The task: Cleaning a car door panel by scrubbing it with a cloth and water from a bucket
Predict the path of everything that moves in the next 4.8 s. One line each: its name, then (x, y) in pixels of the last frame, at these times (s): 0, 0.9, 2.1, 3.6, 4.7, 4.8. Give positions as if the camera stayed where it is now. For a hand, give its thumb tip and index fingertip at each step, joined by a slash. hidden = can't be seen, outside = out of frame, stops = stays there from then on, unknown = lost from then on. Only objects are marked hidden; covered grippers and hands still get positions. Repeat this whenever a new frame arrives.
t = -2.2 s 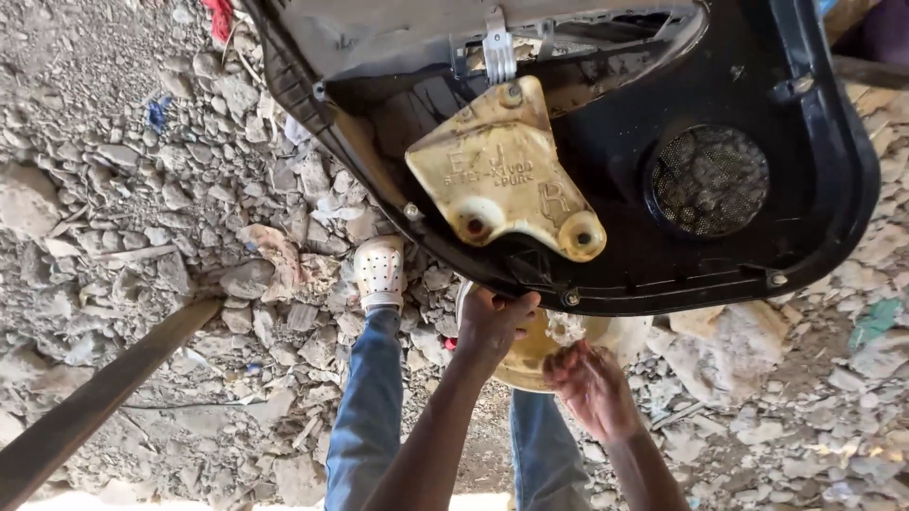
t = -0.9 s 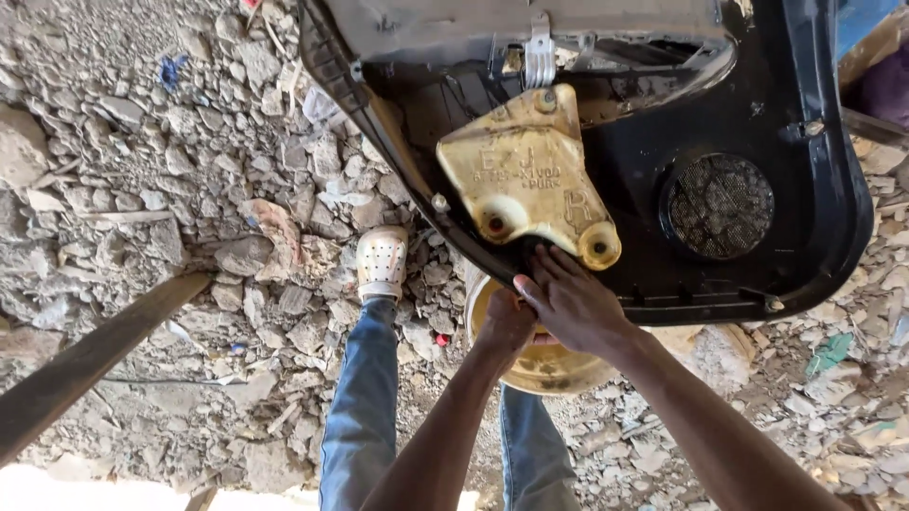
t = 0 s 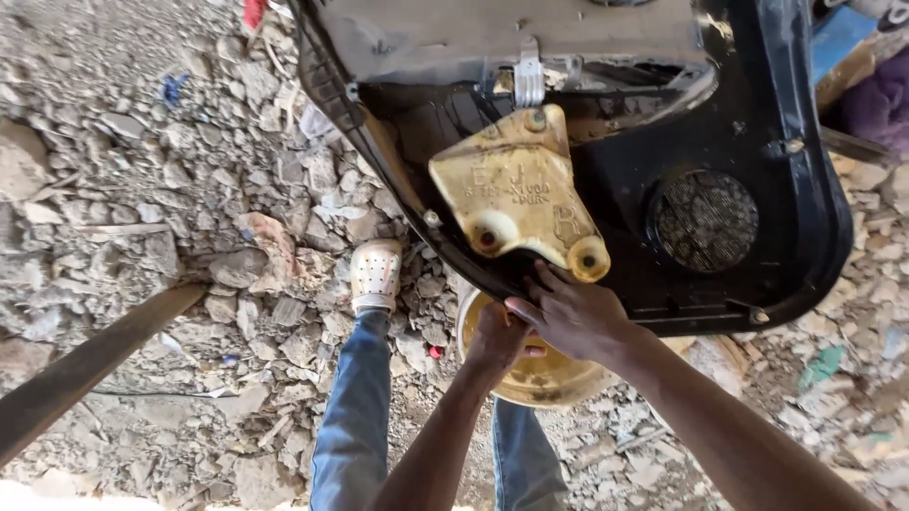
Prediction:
black car door panel: (594, 150) (584, 147) (582, 148) (557, 153) stops
small dark scrubbing cloth: hidden (563, 292) (605, 280) (570, 289) (549, 284) (563, 290)
left hand: (540, 309)/(541, 306) (542, 304)/(533, 298) (542, 310)/(534, 314) (492, 280)/(525, 314) (492, 281)/(522, 314) (491, 281)/(518, 317)
right hand: (500, 301)/(514, 285) (553, 299)/(550, 298) (573, 283)/(585, 277) (581, 297)/(568, 282) (564, 291)/(554, 294) (583, 300)/(574, 299)

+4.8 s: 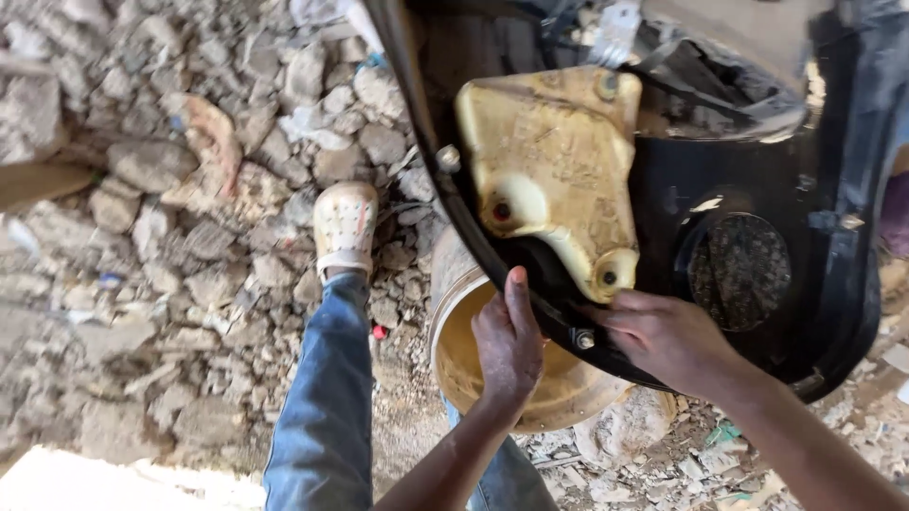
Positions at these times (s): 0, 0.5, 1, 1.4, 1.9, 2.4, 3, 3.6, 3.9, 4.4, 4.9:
black car door panel: (653, 139) (653, 143) (666, 137) (667, 138) (674, 141) (668, 137) (650, 139) (664, 144) (659, 144) (668, 139) (645, 137)
small dark scrubbing cloth: (585, 312) (602, 313) hidden hidden hidden (539, 271) (527, 255) (556, 295) (570, 314) (531, 250) (549, 303)
left hand: (516, 279)/(532, 333) (513, 281)/(531, 331) (462, 262)/(505, 295) (475, 257)/(502, 290) (501, 273)/(529, 313) (483, 278)/(528, 313) (499, 289)/(521, 328) (510, 292)/(543, 321) (506, 294)/(543, 318) (514, 305)/(554, 331) (481, 275)/(511, 298)
right hand: (607, 332)/(595, 327) (620, 335)/(611, 337) (576, 309)/(570, 322) (541, 270)/(534, 275) (552, 289)/(543, 296) (557, 295)/(543, 278) (505, 263)/(511, 242) (479, 227)/(484, 215) (557, 322)/(554, 309) (503, 257)/(510, 242) (536, 306)/(539, 296)

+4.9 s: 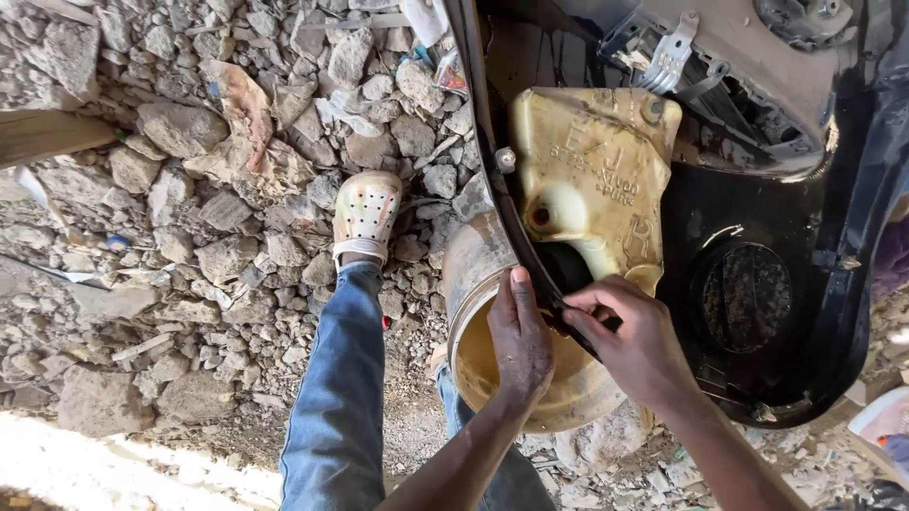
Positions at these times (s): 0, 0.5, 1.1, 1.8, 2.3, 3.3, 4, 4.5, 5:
black car door panel: (689, 166) (704, 156) (714, 163) (706, 169) (702, 173) (731, 197) (726, 199) (731, 199) (723, 202)
small dark scrubbing cloth: (579, 311) (556, 268) (554, 273) (577, 305) (524, 191) (582, 240) (604, 323) hidden hidden
left hand: (516, 278)/(540, 302) (523, 275)/(554, 301) (527, 279)/(556, 291) (534, 278)/(565, 298) (529, 298)/(555, 302) (576, 332)/(577, 354) (529, 289)/(538, 338) (530, 297)/(537, 286) (529, 299)/(539, 297)
right hand: (567, 312)/(570, 303) (536, 262)/(536, 259) (545, 268)/(544, 261) (560, 298)/(560, 289) (516, 189)/(519, 181) (585, 251)/(588, 225) (609, 342)/(600, 319) (596, 335)/(579, 313) (602, 340)/(580, 304)

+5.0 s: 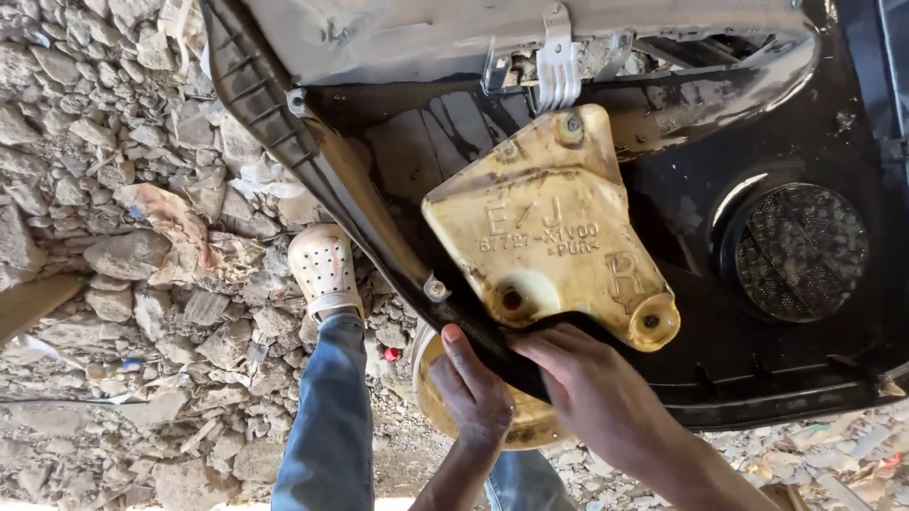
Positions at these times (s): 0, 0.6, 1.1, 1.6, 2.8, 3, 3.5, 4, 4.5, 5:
black car door panel: (646, 162) (641, 166) (645, 167) (639, 169) (636, 162) (638, 159) (634, 160) (635, 162) (622, 164) (636, 161)
small dark scrubbing cloth: hidden (597, 345) (586, 367) (534, 346) hidden hidden hidden hidden hidden hidden
left hand: (464, 335)/(465, 337) (456, 334)/(491, 369) (457, 334)/(487, 369) (459, 330)/(492, 375) (463, 335)/(499, 365) (460, 337)/(497, 361) (465, 332)/(501, 360) (460, 332)/(498, 362) stops
right hand: (542, 367)/(505, 336) (632, 363)/(603, 331) (577, 378)/(557, 342) (551, 358)/(526, 335) (469, 360)/(465, 309) (453, 349)/(457, 301) (491, 352)/(465, 312) (468, 353)/(461, 305) (477, 356)/(478, 343) (497, 373)/(506, 328)

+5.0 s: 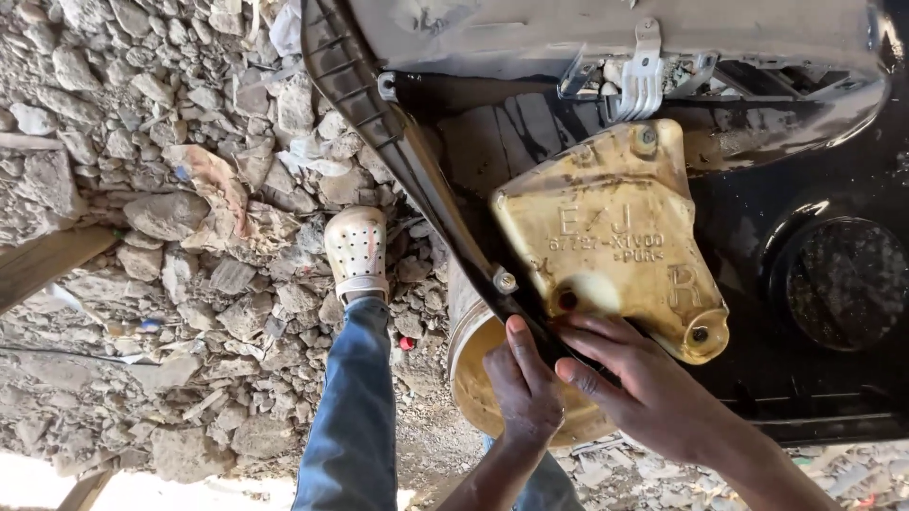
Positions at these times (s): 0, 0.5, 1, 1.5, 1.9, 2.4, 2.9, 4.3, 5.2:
black car door panel: (713, 179) (712, 178) (711, 177) (713, 176) (713, 178) (714, 181) (710, 182) (708, 177) (693, 178)
small dark scrubbing cloth: hidden hidden hidden hidden hidden hidden (583, 328) (539, 316) (521, 324)
left hand: (520, 327)/(542, 362) (520, 327)/(540, 363) (520, 337)/(549, 360) (519, 334)/(543, 363) (518, 333)/(551, 364) (519, 329)/(548, 367) (514, 325)/(537, 368) (511, 324)/(546, 362) (493, 324)/(501, 294)
right hand: (559, 371)/(558, 329) (549, 365)/(527, 306) (514, 327)/(518, 276) (517, 337)/(514, 280) (514, 334)/(510, 278) (521, 354)/(519, 296) (598, 340)/(582, 311) (551, 326)/(536, 308) (531, 342)/(531, 319)

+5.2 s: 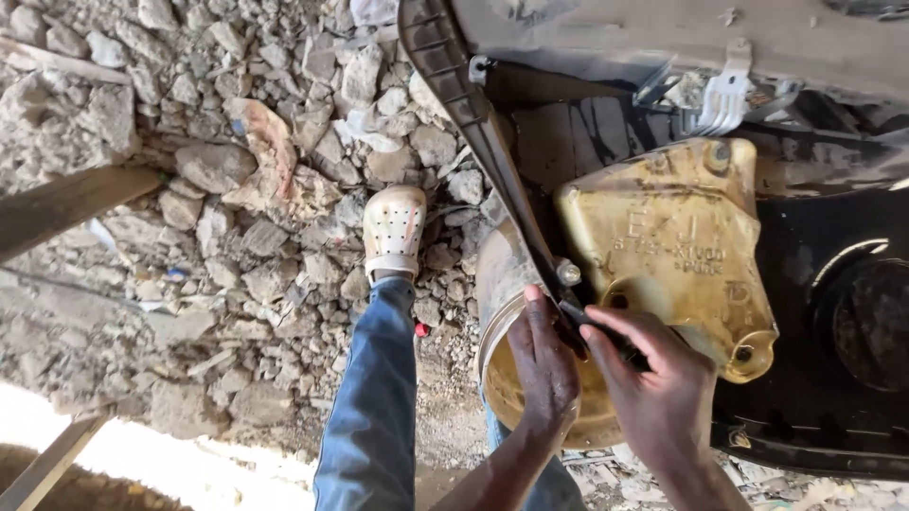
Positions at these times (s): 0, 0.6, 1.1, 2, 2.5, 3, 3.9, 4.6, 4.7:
black car door panel: (774, 202) (773, 206) (750, 208) (773, 213) (791, 216) (790, 227) (775, 218) (778, 215) (781, 213)
small dark scrubbing cloth: (585, 319) (570, 318) (565, 300) (600, 292) (580, 408) (588, 411) (547, 284) hidden hidden
left hand: (547, 318)/(555, 291) (552, 310)/(565, 323) (551, 307)/(554, 311) (539, 303)/(564, 345) (507, 305)/(534, 345) (507, 304)/(532, 346) (546, 285)/(566, 307) (552, 284)/(558, 262) (550, 285)/(556, 265)
right hand: (593, 338)/(597, 315) (562, 322)/(563, 298) (559, 298)/(566, 279) (599, 285)/(616, 239) (576, 396)/(575, 376) (601, 385)/(591, 386) (561, 316)/(549, 303) (547, 250)/(514, 236) (554, 270)/(516, 255)

